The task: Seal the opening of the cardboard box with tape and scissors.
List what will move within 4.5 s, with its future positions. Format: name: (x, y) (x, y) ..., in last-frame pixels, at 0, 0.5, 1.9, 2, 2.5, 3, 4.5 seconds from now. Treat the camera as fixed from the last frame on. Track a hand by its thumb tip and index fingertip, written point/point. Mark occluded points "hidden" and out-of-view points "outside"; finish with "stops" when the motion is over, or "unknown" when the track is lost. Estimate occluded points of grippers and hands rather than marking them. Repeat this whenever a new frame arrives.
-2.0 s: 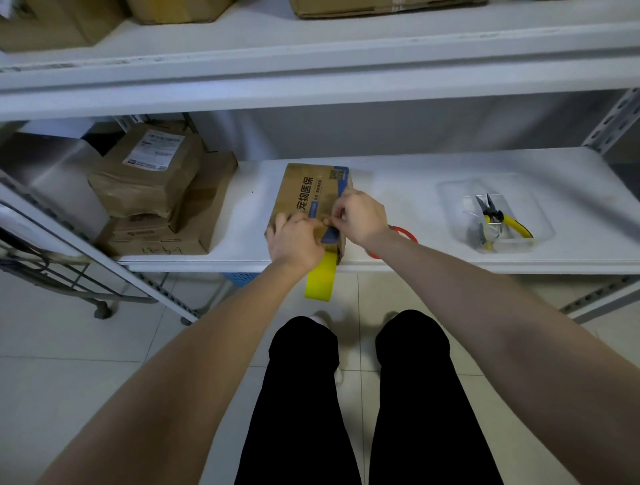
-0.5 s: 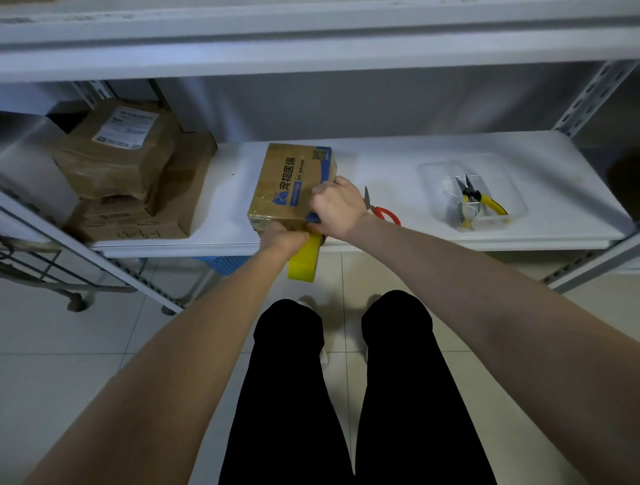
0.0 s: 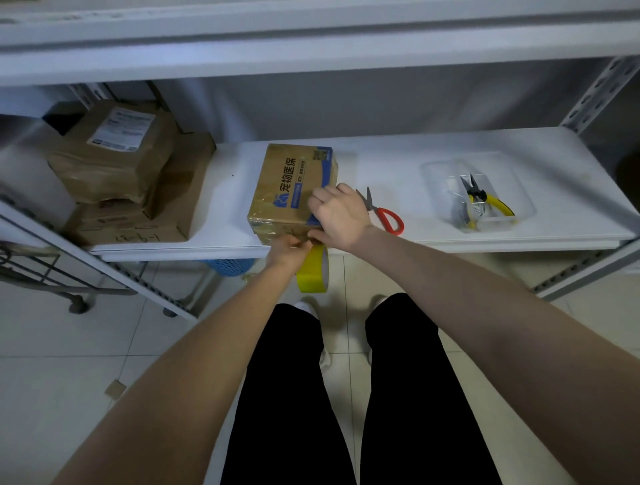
small cardboard box with blue print: (292, 192) (304, 199) (304, 199) (304, 199) (304, 199) (304, 199) (297, 193)
yellow tape roll: (313, 269) (306, 271) (302, 280) (302, 281) (293, 285) (284, 285) (266, 253)
red-handled scissors: (380, 214) (371, 214) (352, 263) (346, 260) (346, 262) (406, 257) (386, 233)
left hand: (308, 241)/(306, 247) (309, 247)/(308, 243) (300, 253)/(299, 250) (300, 253)/(300, 250) (296, 253)/(288, 252) (289, 251)/(277, 246) (270, 223)/(271, 220)
right hand: (319, 244)/(326, 219) (382, 222)/(390, 214) (327, 259)/(357, 273) (319, 256)/(351, 269) (324, 262)/(348, 268) (383, 264)/(403, 255) (318, 176)/(325, 164)

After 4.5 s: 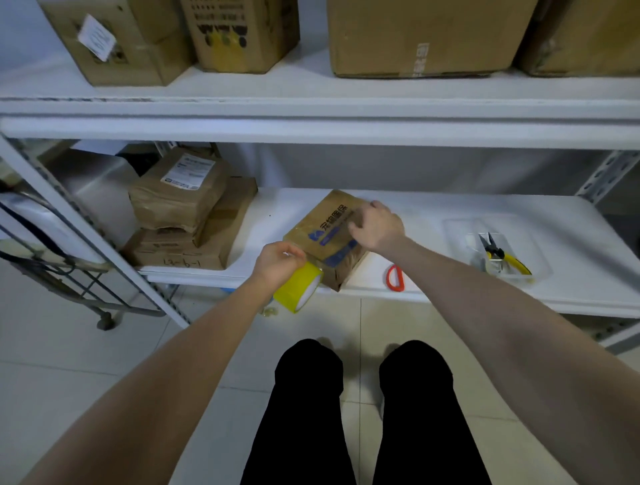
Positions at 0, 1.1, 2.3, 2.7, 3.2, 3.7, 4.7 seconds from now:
small cardboard box with blue print: (330, 236) (336, 252) (324, 237) stops
yellow tape roll: (298, 286) (309, 289) (326, 296) (354, 304) (326, 306) stops
left hand: (304, 260)/(307, 257) (314, 258)/(315, 256) (337, 267)/(337, 267) (362, 285)/(358, 285) (339, 270)/(336, 276) (333, 271)/(330, 281) (335, 274)/(333, 285)
right hand: (349, 222)/(356, 213) (353, 242)/(379, 225) (342, 272)/(344, 277) (369, 277)/(374, 287) (366, 238)/(368, 245) (352, 237)/(355, 241) (348, 243)/(371, 210)

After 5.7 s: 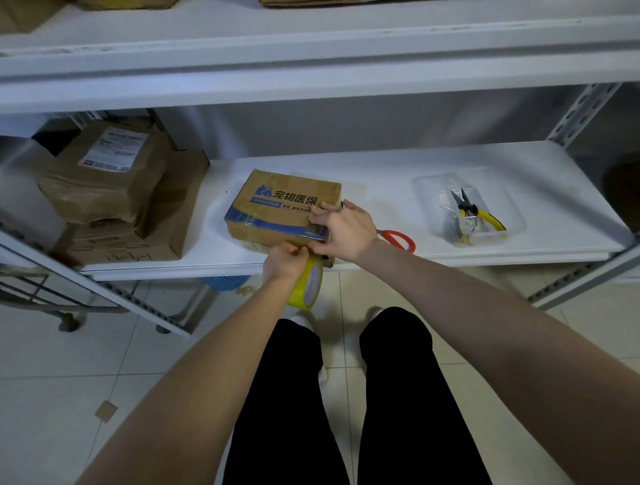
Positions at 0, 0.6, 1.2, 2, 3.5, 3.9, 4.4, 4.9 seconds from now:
yellow tape roll: (306, 281) (303, 285) (307, 280) (295, 297) (297, 295) (295, 299) (291, 303) (289, 308)
red-handled scissors: (392, 239) (392, 239) (392, 239) (392, 239) (393, 244) (403, 303) (337, 284) (342, 288)
left hand: (304, 246)/(301, 255) (308, 253)/(307, 256) (317, 247)/(306, 247) (302, 262)/(301, 266) (297, 262)/(294, 264) (299, 268)/(295, 269) (299, 272)/(291, 271) (300, 278)/(290, 275)
right hand: (310, 243)/(308, 213) (310, 241)/(309, 212) (318, 243)/(310, 211) (308, 242)/(313, 206) (379, 251)/(394, 250) (364, 286)/(388, 298) (313, 274)/(343, 284) (321, 289)/(343, 289)

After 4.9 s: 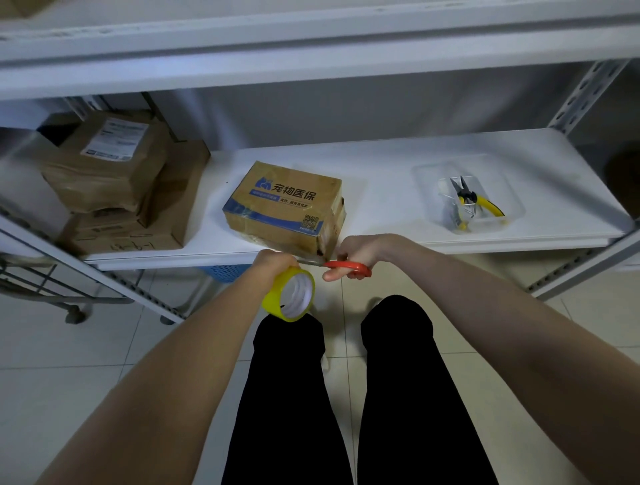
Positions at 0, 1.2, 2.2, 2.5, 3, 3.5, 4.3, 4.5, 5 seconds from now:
yellow tape roll: (289, 294) (275, 290) (285, 266) (264, 260) (258, 279) (258, 270) (245, 265) (250, 265) (260, 265)
red-handled scissors: (338, 266) (363, 223) stops
left hand: (299, 264)/(290, 262) (285, 257)/(277, 249) (298, 234)/(301, 233) (276, 226)/(275, 226) (276, 248)/(272, 245) (272, 236)/(274, 236) (246, 226)/(243, 228) (242, 228)/(243, 231) (259, 236)/(252, 232)
right hand: (320, 274)/(342, 274) (294, 252)/(292, 212) (335, 188)/(334, 183) (334, 193)/(339, 202) (306, 226)/(312, 211) (316, 173)/(324, 165) (293, 191)/(304, 192) (242, 227)/(264, 241) (262, 225)/(265, 231)

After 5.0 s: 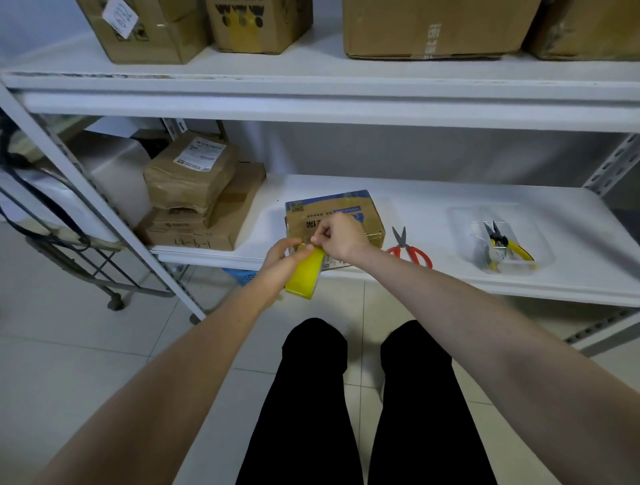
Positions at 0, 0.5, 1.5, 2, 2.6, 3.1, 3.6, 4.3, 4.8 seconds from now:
yellow tape roll: (305, 271) (297, 295) (302, 300) (303, 297) (303, 291) (301, 284) (307, 283) stops
left hand: (309, 245)/(302, 242) (299, 266)/(297, 268) (302, 262)/(303, 270) (300, 261)/(304, 270) (301, 258)/(305, 266) (300, 252)/(301, 261) (310, 252)/(306, 261) (301, 259)/(302, 263) (308, 265)/(302, 270)
right hand: (312, 237)/(314, 243) (306, 212)/(310, 216) (295, 230)/(302, 227) (293, 230)/(315, 191) (301, 222)/(314, 223) (303, 251)/(300, 229) (305, 254)/(304, 233) (297, 259)/(301, 230) (411, 239)/(423, 237)

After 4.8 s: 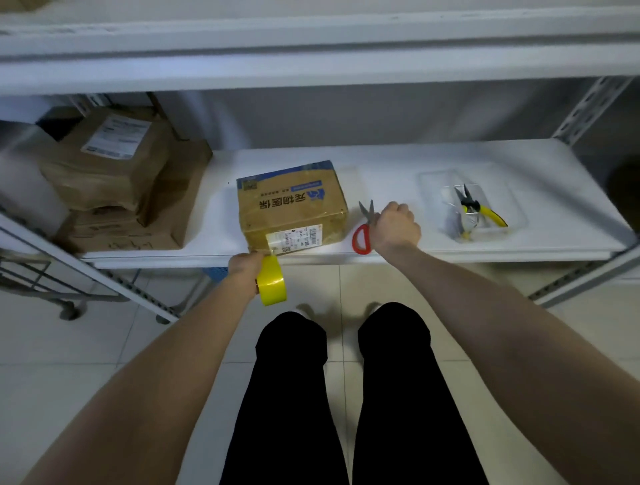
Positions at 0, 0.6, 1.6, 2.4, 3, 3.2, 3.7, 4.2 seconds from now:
small cardboard box with blue print: (292, 207) (292, 207) (292, 207) (292, 207) (292, 207) (264, 207) (279, 203) (274, 201)
yellow tape roll: (271, 280) (268, 282) (272, 291) (268, 294) (246, 301) (249, 308) (256, 291) (256, 293)
red-handled scissors: (368, 226) (375, 237) (295, 259) (290, 261) (297, 254) (299, 254) (356, 228) (358, 235)
left hand: (269, 255)/(263, 261) (266, 252)/(261, 258) (269, 264)/(262, 262) (259, 267)/(256, 267) (255, 265)/(242, 269) (254, 273)/(244, 275) (262, 260)/(264, 265) (263, 262)/(265, 268)
right hand: (379, 215)/(392, 211) (370, 248)/(386, 243) (286, 261)/(314, 272) (284, 271)/(307, 267) (287, 266)/(312, 256) (294, 264)/(305, 256) (357, 232)/(374, 232) (268, 244)/(254, 221)

